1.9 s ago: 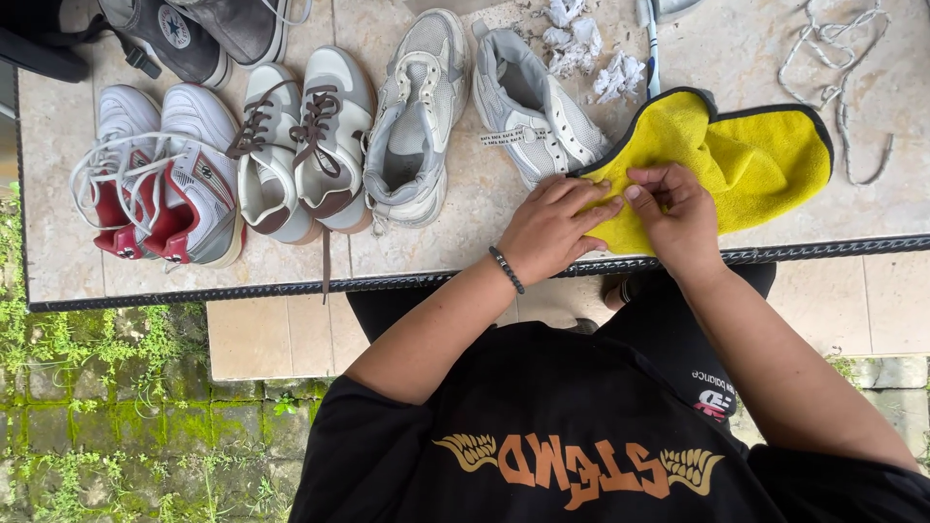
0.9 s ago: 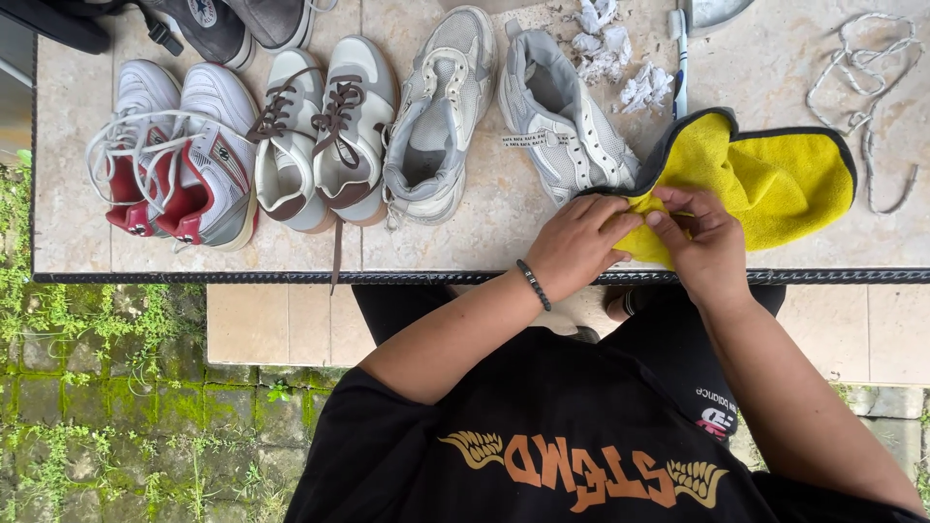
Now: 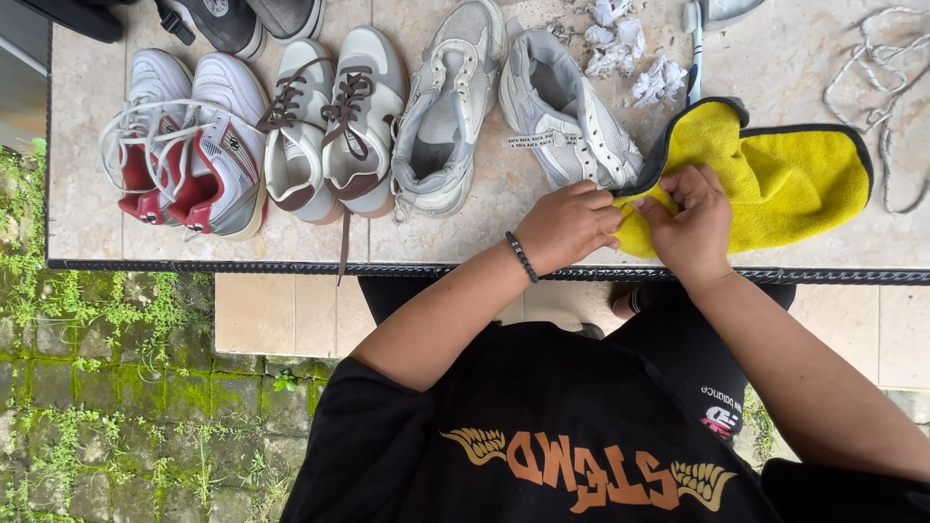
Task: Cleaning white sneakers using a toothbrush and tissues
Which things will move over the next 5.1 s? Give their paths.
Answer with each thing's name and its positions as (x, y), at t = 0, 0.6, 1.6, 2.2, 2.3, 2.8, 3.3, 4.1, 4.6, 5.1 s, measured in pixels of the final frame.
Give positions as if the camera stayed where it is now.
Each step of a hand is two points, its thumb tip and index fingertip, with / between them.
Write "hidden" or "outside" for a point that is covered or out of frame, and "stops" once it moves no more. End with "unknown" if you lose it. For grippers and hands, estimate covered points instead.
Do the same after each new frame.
yellow and grey cloth: (748, 177) (744, 182) (764, 181) (738, 181) (733, 183) (763, 181) (921, 152) (769, 160) (767, 167) (789, 167)
white and grey unlaced sneaker: (571, 128) (573, 129) (589, 140) (576, 133) (575, 134) (588, 144) (598, 117) (640, 168) (652, 176) (675, 171)
left hand: (620, 245)/(609, 230) (614, 235)/(597, 230) (572, 172)/(584, 162) (559, 162)/(567, 147) (559, 163)/(567, 146) (621, 124)/(566, 103) (556, 114)/(546, 106) (578, 155)/(572, 146) (683, 172)/(693, 120) (673, 152)/(638, 135)
right hand: (636, 199)/(665, 190) (648, 194)/(665, 193) (720, 176)/(714, 184) (631, 239)/(648, 207) (625, 238)/(637, 223) (687, 181)/(692, 189) outside/(871, 175) (812, 136)/(831, 83) (776, 136)/(809, 103) (875, 139)/(849, 91)

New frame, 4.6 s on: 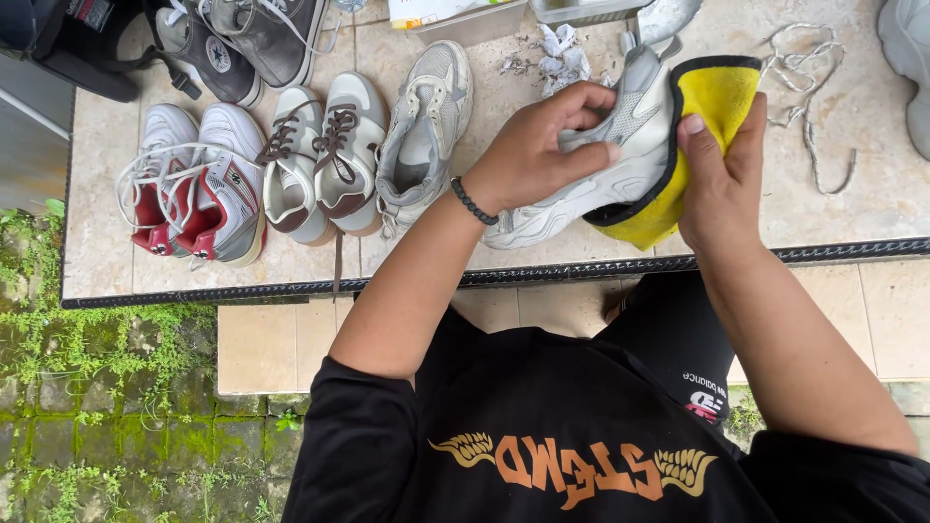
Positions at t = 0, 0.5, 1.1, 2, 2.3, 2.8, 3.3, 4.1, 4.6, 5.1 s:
yellow and grey cloth: (692, 145) (710, 143) (668, 175) (628, 183) (648, 169) (679, 145) (627, 158) (663, 157) (702, 126) (699, 153)
white and grey unlaced sneaker: (596, 160) (611, 152) (492, 176) (529, 191) (510, 164) (510, 130) (505, 124) (477, 91) (498, 104) (617, 120)
left hand: (618, 153)/(623, 110) (604, 134)/(579, 127) (499, 134)/(463, 122) (496, 186)/(465, 165) (402, 162)/(394, 139) (374, 102)/(374, 102) (465, 89)/(472, 73) (335, 80)/(342, 88) (356, 83)/(373, 66) (508, 118)/(491, 106)
right hand: (694, 118)/(716, 88) (770, 111)/(746, 76) (718, 151)/(707, 139) (625, 192)/(629, 181) (687, 130)/(682, 122) (750, 103)/(749, 84) (533, 195)/(533, 183) (736, 105)/(762, 89) (765, 76)/(770, 55) (767, 64)/(788, 39)

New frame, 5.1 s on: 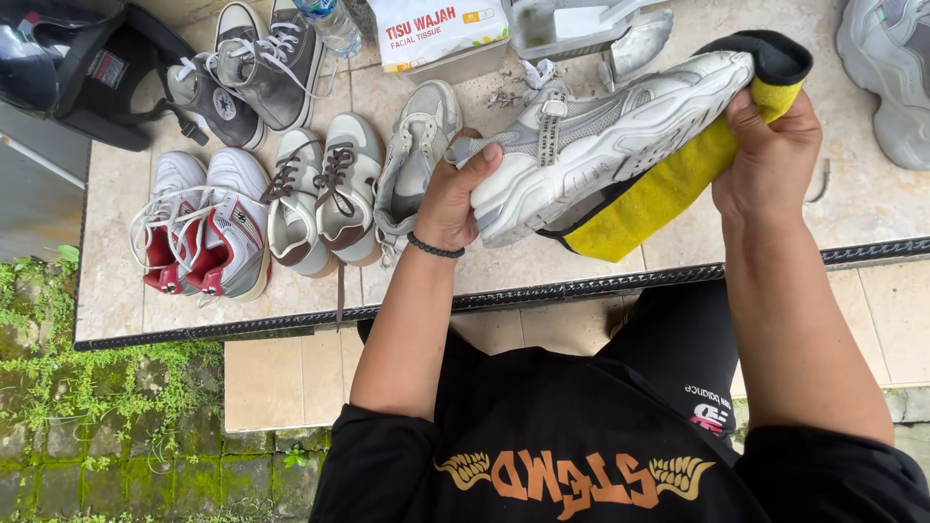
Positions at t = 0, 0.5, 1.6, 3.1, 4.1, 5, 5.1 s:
yellow and grey cloth: (676, 174) (745, 123) (759, 136) (696, 178) (654, 167) stops
white and grey unlaced sneaker: (596, 148) (583, 125) (540, 131) (515, 177) (512, 186) stops
left hand: (494, 151)/(479, 141) (474, 150)/(480, 149) (438, 170)/(419, 178) (529, 230)/(520, 257) (496, 211)/(490, 191) (490, 209)/(496, 205) (491, 209)/(496, 206)
right hand: (728, 91)/(745, 69) (813, 77)/(805, 58) (893, 62)/(870, 49) (644, 163)/(648, 138) (545, 196)/(554, 178) (550, 199)/(535, 189) (547, 201)/(534, 189)

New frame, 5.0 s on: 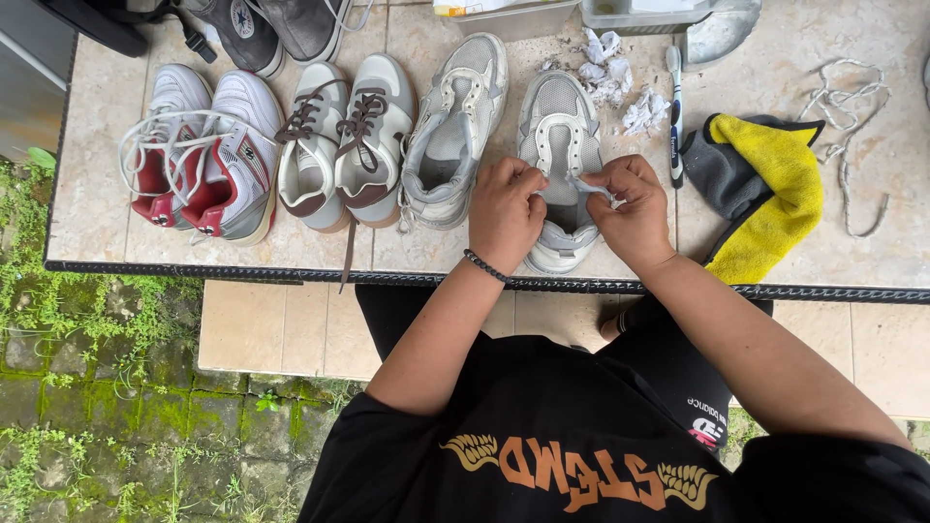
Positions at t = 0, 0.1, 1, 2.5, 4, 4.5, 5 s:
white and grey unlaced sneaker: (559, 171) (560, 172) (562, 170) (569, 168) (559, 163) (549, 166) (543, 162)
toothbrush: (676, 116) (676, 116) (676, 116) (677, 119) (705, 51) (633, 10) (628, 24)
left hand: (530, 193)/(539, 191) (532, 193)/(539, 191) (543, 193)/(569, 160) (598, 265)/(567, 231) (580, 246)/(596, 225) (575, 239)/(594, 247) (571, 230)/(587, 243)
right hand: (595, 192)/(583, 179) (591, 193)/(581, 179) (599, 221)/(594, 198) (676, 133)/(697, 127) (711, 57)/(723, 44) (649, 31)/(639, 13) (649, 56)/(639, 36)

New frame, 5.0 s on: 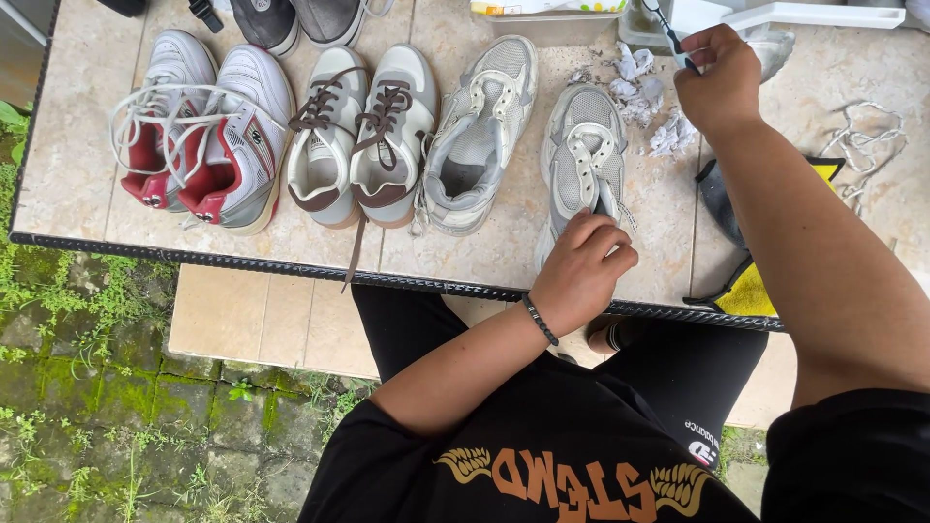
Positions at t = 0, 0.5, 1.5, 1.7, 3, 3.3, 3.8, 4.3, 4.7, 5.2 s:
toothbrush: (674, 39) (692, 80) (648, 195) (637, 220) (623, 172) (628, 236) (632, 222) (645, 203) (642, 166) (657, 191)
left hand: (606, 247)/(623, 262) (652, 273)/(637, 184) (591, 238)/(581, 171) (585, 231)/(581, 182) (582, 231)/(552, 203) (570, 215)/(549, 216) (613, 268)/(593, 169) (623, 268)/(579, 157) (624, 273)/(596, 154) (626, 272)/(592, 157)
right hand: (691, 74)/(684, 53) (684, 101)/(697, 74) (646, 234)/(657, 196) (636, 258)/(642, 219) (624, 209)/(624, 171) (628, 270)/(630, 230) (630, 260)/(636, 222) (644, 246)/(651, 207) (647, 208)/(646, 168) (670, 240)/(662, 199)

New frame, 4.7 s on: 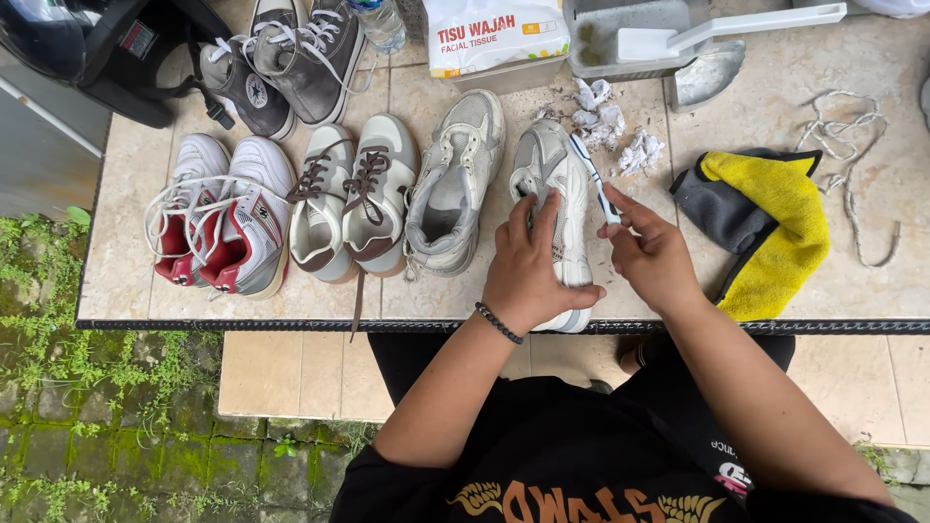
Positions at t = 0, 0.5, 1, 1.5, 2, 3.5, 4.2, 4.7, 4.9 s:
toothbrush: (602, 192) (616, 213) (602, 170) (584, 137) (581, 136) (611, 184) (593, 183) (606, 221) (590, 165)
right hand: (616, 229)/(608, 193) (641, 258)/(626, 220) (631, 201)/(608, 169) (613, 164)/(585, 137) (616, 155)/(585, 131) (640, 198)/(608, 180) (613, 222)/(599, 183) (627, 267)/(614, 222) (609, 202)/(595, 165)

